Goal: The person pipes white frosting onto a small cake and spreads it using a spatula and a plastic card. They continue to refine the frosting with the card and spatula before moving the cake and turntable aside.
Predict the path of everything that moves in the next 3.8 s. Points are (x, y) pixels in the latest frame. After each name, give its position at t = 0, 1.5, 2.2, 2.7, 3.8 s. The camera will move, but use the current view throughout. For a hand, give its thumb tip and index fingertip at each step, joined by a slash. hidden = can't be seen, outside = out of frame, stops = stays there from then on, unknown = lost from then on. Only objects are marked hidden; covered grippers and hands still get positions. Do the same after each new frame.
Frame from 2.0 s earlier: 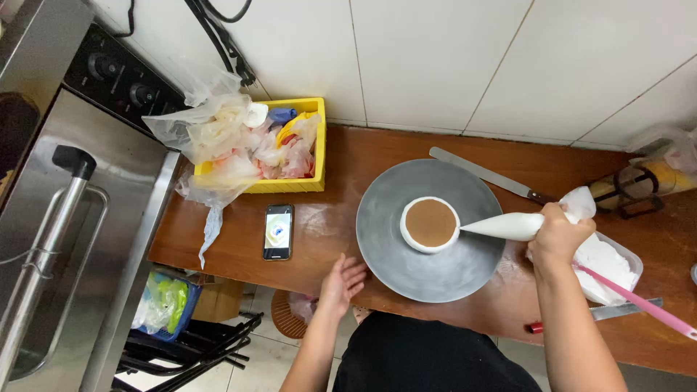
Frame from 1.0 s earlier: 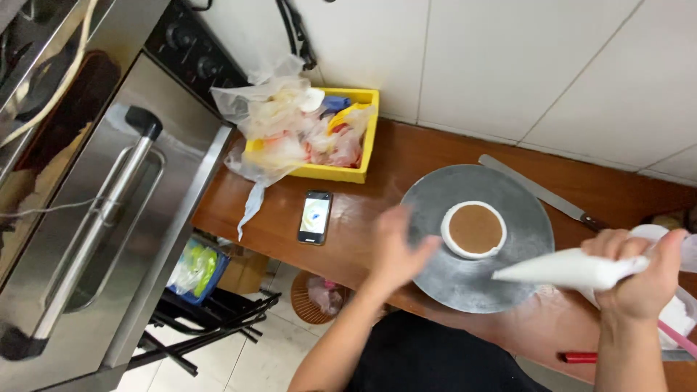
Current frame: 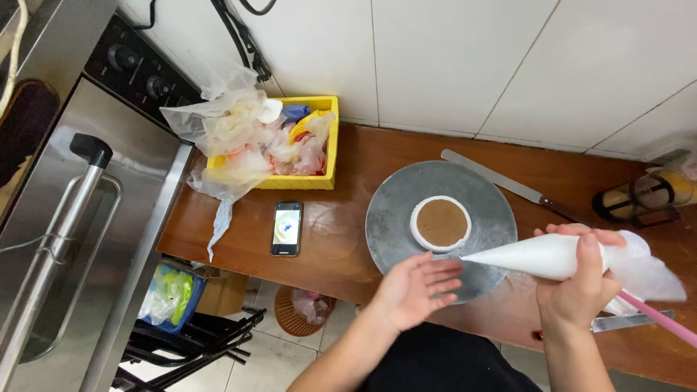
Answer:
white frosting piping bag: (561, 257) (507, 240) (509, 228) (503, 219) (474, 188)
left hand: (427, 254)/(452, 263) (353, 263)/(374, 266) (354, 251)/(371, 262) (343, 244)/(350, 247) (366, 262)/(382, 272)
right hand: (583, 240)/(587, 240) (509, 217)/(517, 229) (511, 204)/(518, 221) (502, 198)/(513, 213) (475, 181)/(479, 179)

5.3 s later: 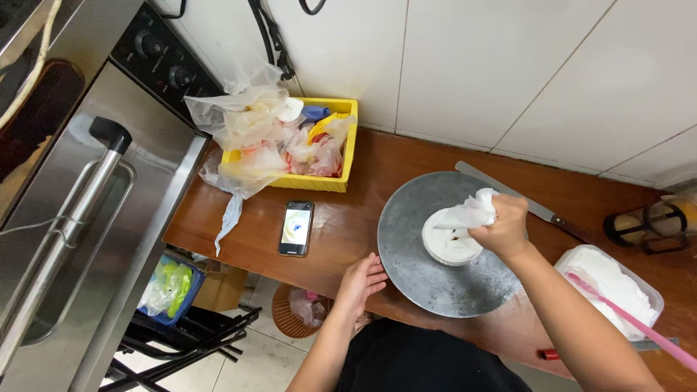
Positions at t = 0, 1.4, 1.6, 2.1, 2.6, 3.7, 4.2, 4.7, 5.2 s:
white frosting piping bag: (466, 216) (600, 316) (567, 306) (560, 285) stops
long metal spatula with dark handle: (529, 206) (529, 206) (529, 206) (557, 197) (578, 282) (513, 306) stops
round gray metal turntable: (452, 244) (494, 267) (494, 267) (494, 267) (481, 263) (470, 256) (469, 256) (466, 255) (461, 258)
small round frosted cake: (452, 236) (473, 253) (473, 253) (473, 253) (471, 252) (466, 246) (465, 246) (465, 246) (459, 247)
left hand: (371, 254)/(382, 259) (550, 314)/(528, 303) (535, 306)/(515, 303) (405, 332)/(403, 329) (385, 267)/(387, 271) (379, 261)/(377, 264) (396, 288)/(394, 287) (385, 270)/(387, 287) (398, 315)/(396, 319)
right hand: (471, 214)/(473, 207) (655, 307)/(655, 303) (582, 237)/(590, 221) (576, 212)/(574, 198) (568, 298)/(549, 267) (512, 320)/(511, 295) (507, 321)/(506, 294) stops

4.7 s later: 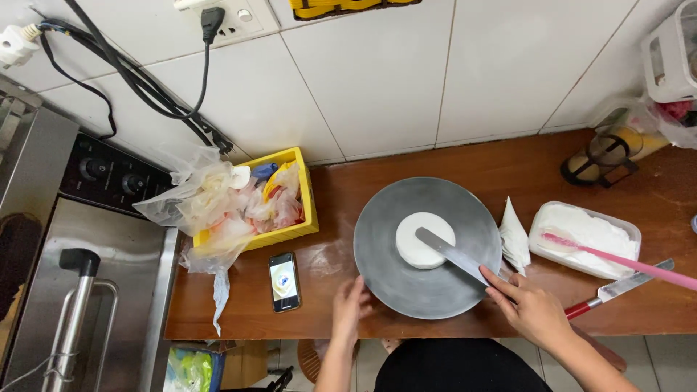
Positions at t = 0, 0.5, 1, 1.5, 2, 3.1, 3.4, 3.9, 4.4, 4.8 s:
long metal spatula with dark handle: (486, 277) (487, 279) (489, 278) (489, 279) (490, 281) (559, 288) (566, 325) (531, 263) (496, 266) (494, 247)
round gray metal turntable: (427, 247) (427, 250) (430, 248) (432, 249) (430, 251) (413, 254) stops
left hand: (373, 285)/(382, 299) (399, 322)/(400, 326) (395, 306)/(392, 308) (378, 290)/(377, 295) (381, 296)/(383, 313) (409, 325)/(430, 326) (402, 321)/(419, 324) (405, 338)/(409, 340) (439, 342)/(435, 338) (438, 332)/(431, 327)
right hand: (490, 294)/(482, 270) (492, 296)/(481, 269) (494, 297)/(484, 267) (495, 299)/(484, 269) (494, 299)/(483, 270) (545, 308)/(560, 288) (552, 353)/(567, 331) (535, 262)/(527, 260) (499, 268)/(500, 268) (492, 245)/(496, 244)

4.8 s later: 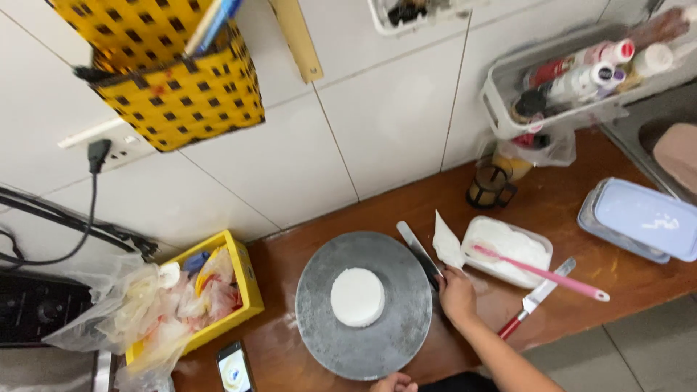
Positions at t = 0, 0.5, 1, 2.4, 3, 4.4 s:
plastic card scraper: hidden hidden hidden (400, 289) (398, 301) (403, 305)
round gray metal turntable: (363, 305) (363, 305) (363, 305) (384, 296) (382, 298) (385, 292)
small round frosted cake: (357, 297) (357, 297) hidden (375, 291) (373, 292) (377, 287)
left hand: (413, 376)/(407, 372) (428, 294)/(428, 274) (463, 73)/(442, 49) (344, 349)/(346, 351) (358, 370)/(363, 374) (371, 375)/(374, 382)
right hand: (437, 275)/(442, 274) (480, 167)/(484, 161) outside (410, 300)/(414, 298) (407, 315)/(410, 312) (409, 319)/(413, 316)

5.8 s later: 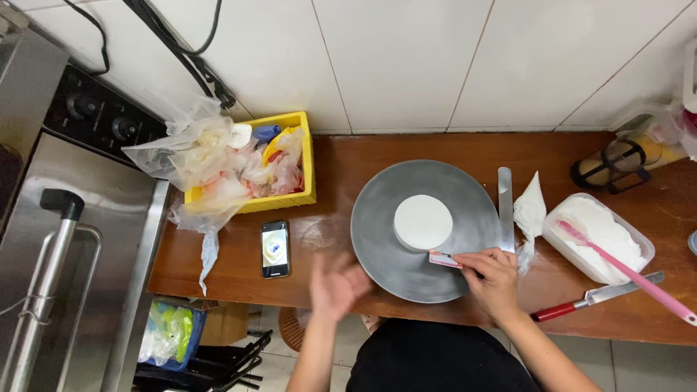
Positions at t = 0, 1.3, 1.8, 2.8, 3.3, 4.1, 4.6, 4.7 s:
long metal spatula with dark handle: (506, 237) (506, 237) (506, 237) (506, 237) (506, 237) (540, 273) (456, 261) (449, 271)
plastic card scraper: (444, 259) (443, 251) (448, 248) (496, 237) (561, 254) (556, 232) (520, 233) (481, 236)
left hand: (316, 255)/(351, 252) (318, 253)/(361, 252) (338, 250)/(367, 256) (329, 256)/(368, 253) (486, 331)/(475, 330) (531, 321)/(522, 317) (438, 306)/(451, 303) (429, 308)/(445, 306)
right hand: (462, 267)/(457, 257) (458, 256)/(460, 249) (459, 252)/(462, 244) (510, 253)/(514, 246) (560, 266)/(554, 260) (575, 244)/(567, 240) (551, 238)/(556, 235) (508, 252)/(510, 250)

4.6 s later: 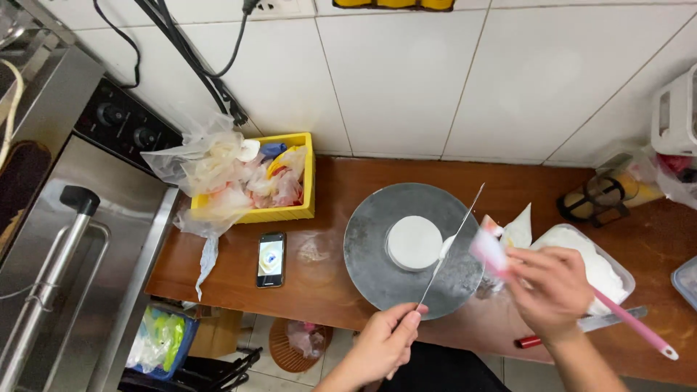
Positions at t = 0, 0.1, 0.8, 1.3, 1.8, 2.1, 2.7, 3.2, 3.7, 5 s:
long metal spatula with dark handle: (435, 274) (427, 283) (417, 270) (385, 235) (342, 245) (343, 253) (340, 245) (348, 244) (359, 262) (335, 241)
plastic card scraper: (490, 248) (454, 249) (441, 239) (428, 251) (427, 248) (407, 247) (410, 248) (421, 226) (407, 242) (422, 236)
left hand: (415, 316)/(428, 315) (407, 317)/(423, 317) (387, 320)/(403, 318) (375, 288)/(384, 272) (346, 274)/(350, 267) (349, 282)/(353, 276) (344, 268)/(348, 264) (348, 273)/(352, 268) (357, 293)/(369, 291) (338, 264)/(346, 261)
right hand: (517, 253)/(521, 251) (478, 264)/(479, 262) (453, 253)/(448, 253) (444, 260)/(443, 254) (437, 259)/(436, 254) (417, 245)/(423, 241) (415, 246)/(423, 242) (433, 229)/(438, 227) (419, 246)/(421, 242) (427, 235)/(438, 232)

